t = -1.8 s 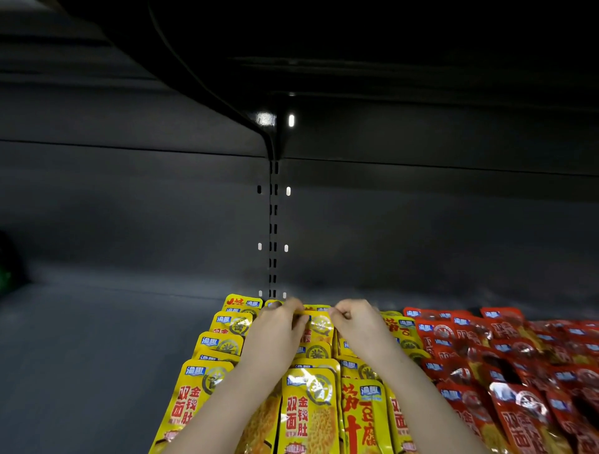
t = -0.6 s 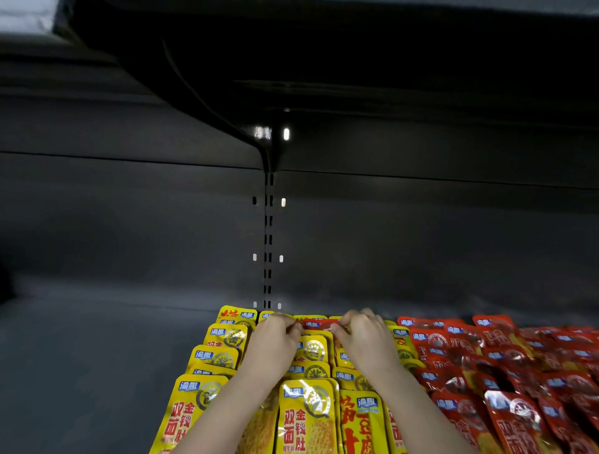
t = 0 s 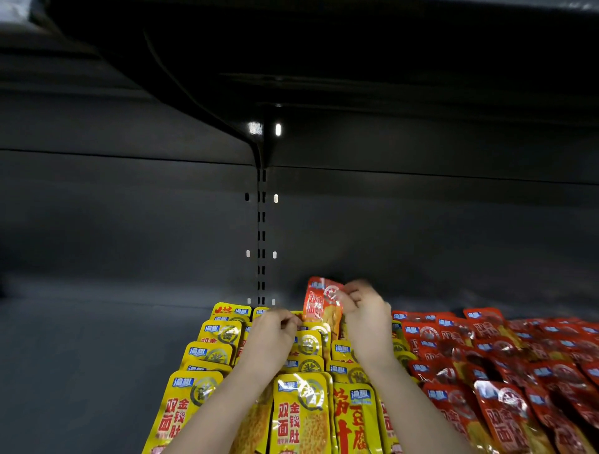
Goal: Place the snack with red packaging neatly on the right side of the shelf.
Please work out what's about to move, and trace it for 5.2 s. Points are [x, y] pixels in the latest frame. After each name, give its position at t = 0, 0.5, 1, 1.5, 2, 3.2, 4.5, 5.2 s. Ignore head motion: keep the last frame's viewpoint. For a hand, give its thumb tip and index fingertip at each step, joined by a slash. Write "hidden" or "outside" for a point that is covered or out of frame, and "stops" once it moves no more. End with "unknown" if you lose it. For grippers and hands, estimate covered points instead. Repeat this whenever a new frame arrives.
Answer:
red snack packet: [323, 311] [386, 311] [399, 343] stops
left hand: [291, 310]/[300, 315] [306, 316]/[312, 313] [296, 315]/[305, 324] [299, 314]/[303, 311] [294, 311]/[288, 307] [289, 314]/[290, 309] [290, 354]/[283, 352] [288, 329]/[283, 329]
right hand: [339, 288]/[341, 288] [402, 272]/[399, 265] [409, 316]/[415, 312] [315, 323]/[325, 324] [316, 318]/[324, 311] [317, 315]/[319, 323] [313, 358]/[326, 364] [323, 335]/[335, 354]

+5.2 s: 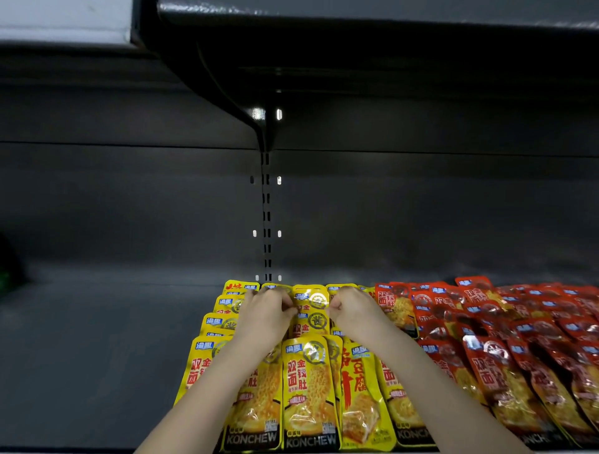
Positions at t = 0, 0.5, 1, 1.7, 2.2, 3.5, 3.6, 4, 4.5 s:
yellow snack packet: [309, 393] [309, 390] [307, 379] [309, 390] stops
left hand: [295, 299]/[291, 299] [308, 328]/[297, 327] [308, 313]/[297, 321] [278, 302]/[285, 300] [283, 299]/[293, 292] [251, 298]/[260, 296] [259, 305]/[262, 300] [256, 305]/[257, 295] [256, 286]/[260, 282]
right hand: [326, 304]/[339, 320] [323, 324]/[342, 337] [323, 315]/[343, 331] [333, 305]/[335, 323] [333, 295]/[324, 291] [290, 297]/[286, 302] [281, 305]/[284, 303] [278, 301]/[287, 294] [279, 290]/[289, 290]

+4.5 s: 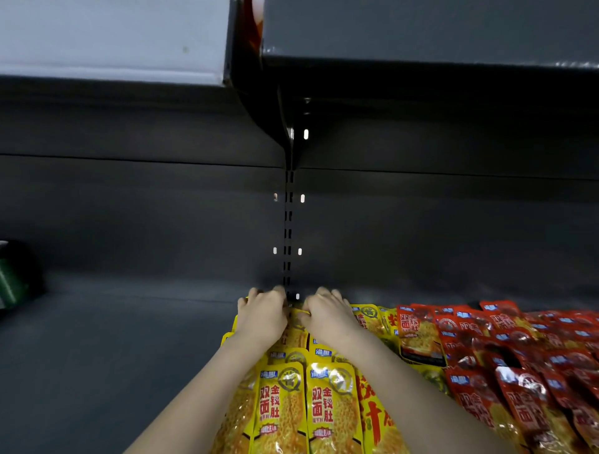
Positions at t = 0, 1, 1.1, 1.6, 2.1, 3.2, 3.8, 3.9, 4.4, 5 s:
yellow snack packet: [280, 415] [280, 415] [280, 415] [280, 415] [278, 420] [284, 385] [281, 372] stops
left hand: [275, 305]/[279, 300] [280, 345]/[270, 331] [280, 339]/[272, 328] [289, 320]/[280, 309] [284, 362]/[272, 347] [276, 353]/[248, 316] [269, 393]/[247, 332] [278, 386]/[251, 327] [397, 336]/[387, 327] [352, 329]/[351, 327]
right hand: [299, 309]/[307, 310] [289, 352]/[301, 346] [288, 350]/[301, 350] [298, 314]/[304, 316] [285, 363]/[296, 359] [298, 344]/[303, 324] [298, 410]/[300, 346] [299, 406]/[303, 345] [424, 337]/[422, 324] [387, 334]/[391, 331]

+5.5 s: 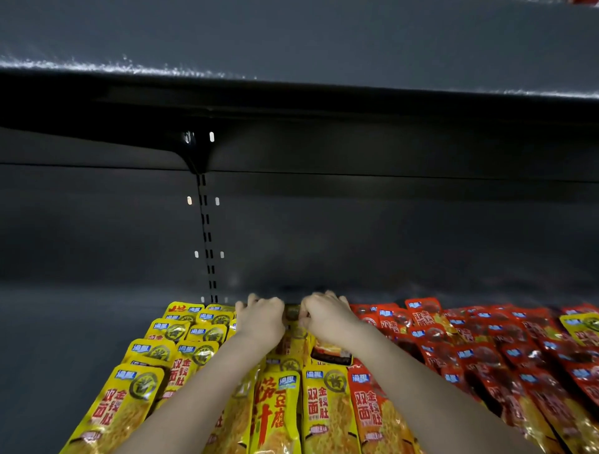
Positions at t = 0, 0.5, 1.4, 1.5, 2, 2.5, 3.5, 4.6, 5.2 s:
red snack packet: [331, 343] [331, 343] [331, 343] [331, 343] [331, 343] [331, 343] [331, 343] [331, 343] [336, 322]
yellow tofu packet with large red lettering: [277, 417] [277, 417] [277, 417] [277, 417] [277, 417] [277, 417] [283, 383] [271, 375] [271, 375]
left hand: [274, 315]/[274, 311] [283, 308]/[276, 304] [282, 354]/[273, 342] [279, 345]/[276, 342] [286, 313]/[284, 314] [288, 304]/[286, 301] [280, 331]/[279, 329] [339, 339]/[334, 320] [334, 314]/[326, 297]
right hand: [301, 315]/[303, 317] [299, 303]/[294, 303] [288, 361]/[299, 349] [289, 358]/[299, 348] [296, 321]/[297, 315] [297, 304]/[297, 308] [291, 339]/[300, 331] [385, 363]/[381, 354] [355, 341]/[355, 317]

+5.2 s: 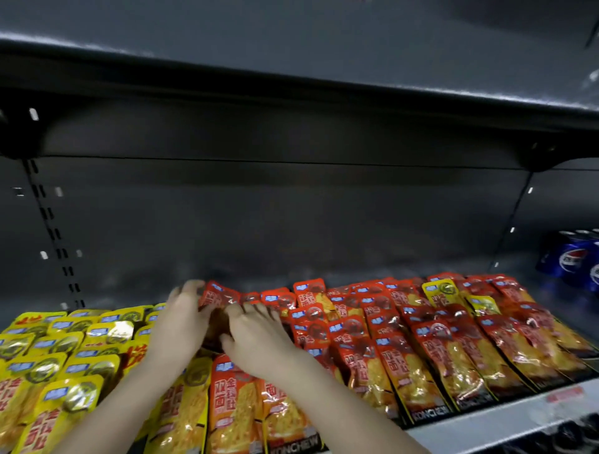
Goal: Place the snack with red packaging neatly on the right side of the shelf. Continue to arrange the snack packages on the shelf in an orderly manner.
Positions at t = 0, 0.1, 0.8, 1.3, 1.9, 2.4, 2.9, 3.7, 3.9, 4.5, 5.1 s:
red snack packet: [215, 314] [217, 306] [391, 287] [475, 341] [469, 358] [467, 354] stops
yellow snack packet: [446, 297] [446, 297] [446, 297] [446, 297] [446, 297] [440, 296] [450, 267] [323, 275] [283, 291] [156, 334] [56, 372]
left hand: [210, 305]/[204, 288] [208, 298]/[204, 280] [394, 271]/[394, 262] [473, 314]/[459, 293] [436, 310]/[435, 302] [433, 298]/[426, 280] [449, 267]/[447, 240] [319, 273]/[315, 244] [273, 287]/[274, 260] [119, 340]/[118, 306] outside
right hand: [226, 331]/[232, 306] [228, 323]/[237, 297] [395, 279]/[398, 269] [481, 325]/[483, 293] [482, 329]/[485, 322] [459, 293]/[457, 284] [468, 258]/[469, 254] [337, 258]/[336, 258] [293, 271]/[290, 276] [147, 321]/[146, 333] [17, 364]/[30, 321]

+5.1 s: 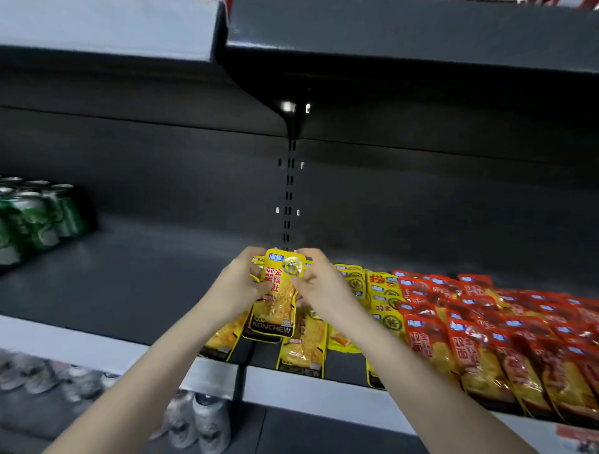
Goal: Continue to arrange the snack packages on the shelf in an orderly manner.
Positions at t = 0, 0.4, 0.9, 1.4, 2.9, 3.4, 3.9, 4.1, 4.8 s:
yellow snack packet: [278, 293] [264, 328] [259, 335] [250, 324] stops
red snack packet: [475, 285] [475, 285] [475, 285] [475, 285] [475, 285] [484, 284] [480, 287] [482, 286] [491, 286]
left hand: [270, 283]/[268, 252] [263, 305]/[260, 280] [264, 304]/[262, 278] [334, 287]/[340, 277] [502, 301]/[494, 292] [490, 288]/[484, 275] [478, 294]/[471, 288] [471, 290]/[472, 289] [490, 298]/[480, 298]
right hand: [293, 276]/[295, 251] [276, 307]/[283, 279] [270, 313]/[280, 288] [349, 295]/[349, 283] [518, 303]/[500, 297] [498, 290]/[488, 272] [497, 288]/[490, 289] [492, 293]/[491, 297] [501, 278]/[502, 275]

